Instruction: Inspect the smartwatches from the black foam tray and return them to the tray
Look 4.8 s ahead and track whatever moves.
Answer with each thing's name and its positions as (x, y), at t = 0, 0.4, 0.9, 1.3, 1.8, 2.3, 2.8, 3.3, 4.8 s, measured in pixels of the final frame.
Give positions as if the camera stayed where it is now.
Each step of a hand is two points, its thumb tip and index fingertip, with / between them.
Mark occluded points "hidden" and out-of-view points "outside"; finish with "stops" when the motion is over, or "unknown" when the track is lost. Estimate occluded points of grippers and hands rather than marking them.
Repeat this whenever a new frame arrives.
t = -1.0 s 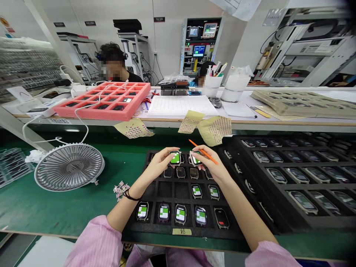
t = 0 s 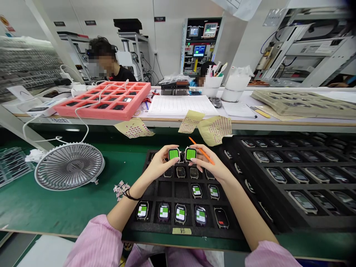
orange stick tool: (202, 151) (202, 150) (195, 159) (200, 166) (201, 168) (203, 167) (235, 168) (235, 171) (232, 185)
smartwatch body: (174, 155) (175, 154) (181, 165) (184, 169) (185, 172) (185, 173) (180, 166) (181, 167) (164, 185)
smartwatch body: (191, 154) (192, 155) (188, 163) (191, 167) (192, 171) (192, 171) (188, 166) (188, 165) (169, 186)
left hand: (180, 158)/(179, 148) (181, 162)/(178, 145) (179, 168)/(187, 156) (186, 174)/(191, 159) (186, 176)/(193, 162) (188, 177)/(193, 162) (183, 173)/(187, 156) (183, 174)/(187, 156) (164, 191)/(169, 179)
right hand: (192, 159)/(190, 148) (193, 154)/(191, 149) (186, 160)/(181, 153) (189, 170)/(179, 161) (188, 175)/(179, 158) (190, 175)/(181, 156) (230, 166)/(212, 169) (227, 168)/(209, 171) (219, 179)/(207, 181)

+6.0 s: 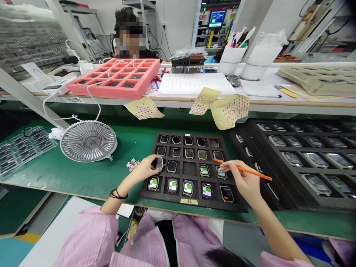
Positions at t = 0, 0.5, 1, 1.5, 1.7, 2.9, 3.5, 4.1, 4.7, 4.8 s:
orange stick tool: (243, 169) (236, 171) (232, 169) (231, 167) (231, 168) (232, 148) (213, 133) stops
smartwatch body: (204, 171) (204, 171) (204, 171) (204, 171) (203, 170) (195, 149) (184, 139) stops
smartwatch body: (221, 172) (221, 172) (221, 172) (221, 172) (219, 172) (218, 152) (200, 137) stops
left hand: (160, 170)/(162, 159) (157, 164)/(161, 161) (159, 167)/(163, 162) (198, 170)/(198, 167) (208, 171)/(202, 165) (197, 145)/(199, 144) (187, 136)/(188, 133) (187, 134)/(188, 131) stops
right hand: (229, 164)/(223, 167) (229, 166)/(226, 170) (227, 166)/(222, 166) (225, 163)/(220, 164) (226, 163)/(220, 164) (221, 145)/(215, 146) (202, 131)/(197, 133) (202, 137)/(197, 132) (204, 134)/(198, 133) (204, 133)/(198, 134)

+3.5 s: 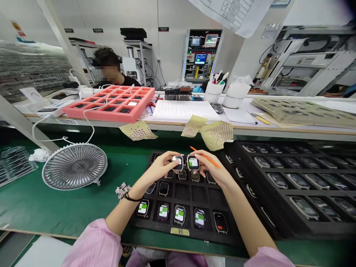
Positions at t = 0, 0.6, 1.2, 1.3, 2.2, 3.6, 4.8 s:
right hand: (195, 156)/(190, 157) (195, 161)/(190, 156) (196, 158)/(191, 157) (197, 158)/(191, 158) (191, 166)/(190, 156) (194, 159)/(193, 160) (197, 157)/(191, 157)

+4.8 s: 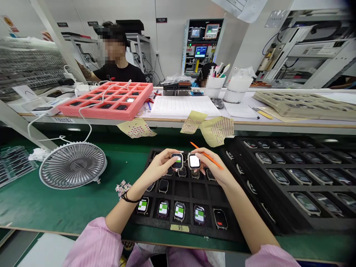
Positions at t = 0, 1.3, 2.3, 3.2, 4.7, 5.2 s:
orange stick tool: (206, 156) (207, 155) (208, 155) (207, 155) (199, 158) (198, 160)
smartwatch body: (177, 161) (175, 162) (173, 167) (168, 160) (181, 165) (181, 168)
smartwatch body: (194, 161) (197, 161) (201, 164) (197, 161) (190, 164) (188, 165)
left hand: (179, 157)/(181, 154) (181, 158)/(180, 158) (181, 156)/(178, 164) (172, 148)/(177, 153) (184, 173)/(188, 155) (182, 171)/(189, 158)
right hand: (196, 155)/(191, 154) (193, 157)/(193, 157) (194, 154)/(196, 158) (195, 153)/(192, 156) (189, 156)/(184, 156) (186, 166)/(180, 154)

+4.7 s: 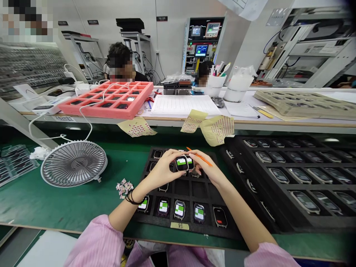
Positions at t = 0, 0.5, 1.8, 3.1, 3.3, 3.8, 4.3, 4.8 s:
orange stick tool: (199, 156) (198, 159) (207, 160) (211, 158) (208, 160) (210, 159) (208, 158) (201, 165)
smartwatch body: (181, 163) (181, 166) (191, 183) (193, 194) (192, 191) (192, 187) (190, 187) (181, 169)
smartwatch body: (190, 162) (188, 164) (199, 162) (204, 159) (200, 162) (202, 160) (199, 160) (189, 168)
left hand: (184, 171)/(188, 154) (182, 169)/(189, 157) (198, 196)/(199, 178) (202, 211)/(193, 189) (200, 204)/(192, 185) (199, 199)/(191, 182) (199, 197)/(192, 180) (188, 175)/(191, 159)
right hand: (189, 155)/(184, 155) (186, 164)/(181, 152) (204, 162)/(188, 156) (211, 161)/(194, 153) (207, 164)/(190, 156) (209, 161)/(191, 152) (205, 163)/(193, 152) (186, 171)/(180, 160)

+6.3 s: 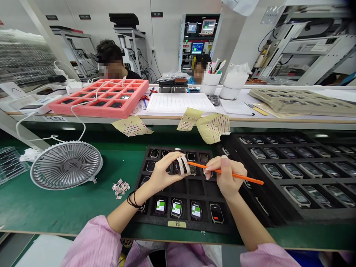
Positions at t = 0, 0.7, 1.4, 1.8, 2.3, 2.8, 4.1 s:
orange stick tool: (225, 173) (225, 176) (212, 156) (197, 160) (220, 172) (205, 186) (160, 205)
smartwatch body: (179, 166) (181, 170) (175, 162) (168, 167) (175, 170) (179, 185) (176, 188)
smartwatch body: (186, 165) (188, 167) (182, 160) (177, 163) (198, 171) (195, 187) (193, 190)
left hand: (188, 173)/(186, 157) (190, 177)/(190, 159) (182, 169)/(182, 156) (184, 174)/(179, 148) (181, 178)/(182, 162) (181, 192)/(179, 181) (144, 199)/(146, 200)
right hand: (222, 160)/(205, 173) (218, 162)/(204, 177) (204, 146)/(199, 161) (184, 162)/(196, 165) (203, 170)/(218, 179) (197, 185)/(205, 193) (154, 202)/(149, 201)

